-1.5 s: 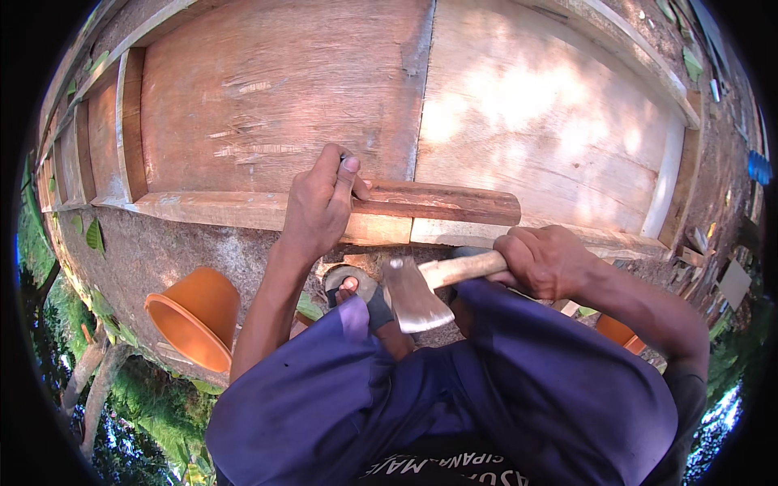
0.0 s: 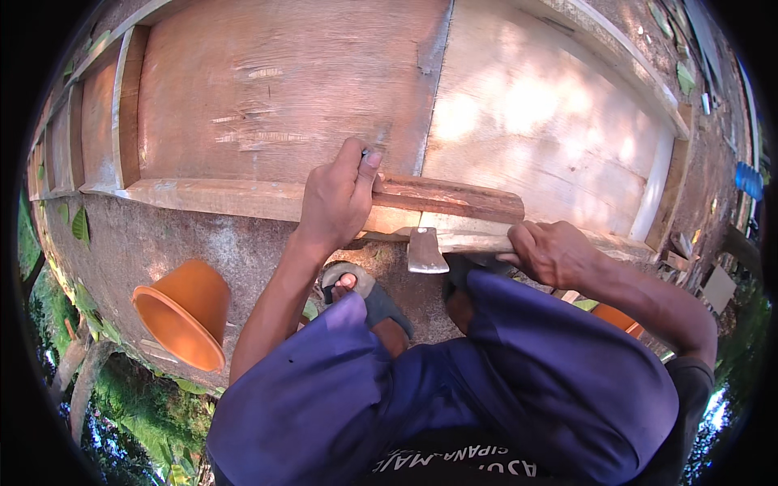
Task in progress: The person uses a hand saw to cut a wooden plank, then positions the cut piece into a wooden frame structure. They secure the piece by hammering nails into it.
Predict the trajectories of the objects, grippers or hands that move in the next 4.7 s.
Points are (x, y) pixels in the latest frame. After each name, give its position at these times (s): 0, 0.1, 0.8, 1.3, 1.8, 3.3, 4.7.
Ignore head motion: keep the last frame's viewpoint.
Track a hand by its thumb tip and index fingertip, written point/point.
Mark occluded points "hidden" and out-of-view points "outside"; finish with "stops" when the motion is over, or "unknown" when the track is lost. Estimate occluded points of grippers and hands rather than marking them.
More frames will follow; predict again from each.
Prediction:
hatchet with wooden handle: (452, 247) (470, 299) (448, 241) (510, 191) (504, 188) (580, 199) (588, 196)
left hand: (377, 153)/(371, 160) (376, 154)/(370, 161) (378, 153)/(372, 161) (376, 146)/(370, 157) (371, 144)/(369, 153) (362, 144)/(363, 154) (379, 152)/(373, 157)
right hand: (503, 264)/(526, 249) (507, 284)/(526, 261) (496, 253)/(517, 235) (538, 202)/(548, 232) (530, 195)/(542, 221) (578, 229)/(575, 249) (548, 13)/(565, 11)

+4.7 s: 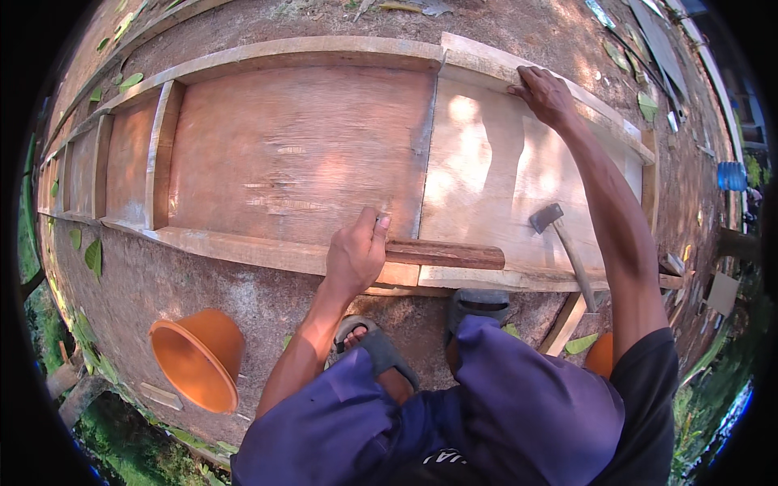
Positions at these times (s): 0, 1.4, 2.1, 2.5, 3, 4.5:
hatchet with wooden handle: (563, 237) (563, 237) (563, 237) (563, 237) (563, 237) (447, 190)
short reddish-brown wood piece: (435, 254) (417, 248) (435, 256) (437, 247) (425, 252) (425, 252)
metal nails: (379, 216) (371, 192) (399, 233) (403, 223) (382, 207) (360, 210)
left hand: (381, 220)/(376, 224) (378, 201)/(385, 191) (388, 241)/(394, 231) (391, 235)/(397, 226) (381, 214)/(381, 218) (362, 210)/(367, 215)
right hand: (507, 86)/(521, 80) (443, 264)/(429, 241) (550, 295)/(548, 271) (551, 281)/(548, 267) (551, 288)/(548, 267) (485, 231)/(469, 241)

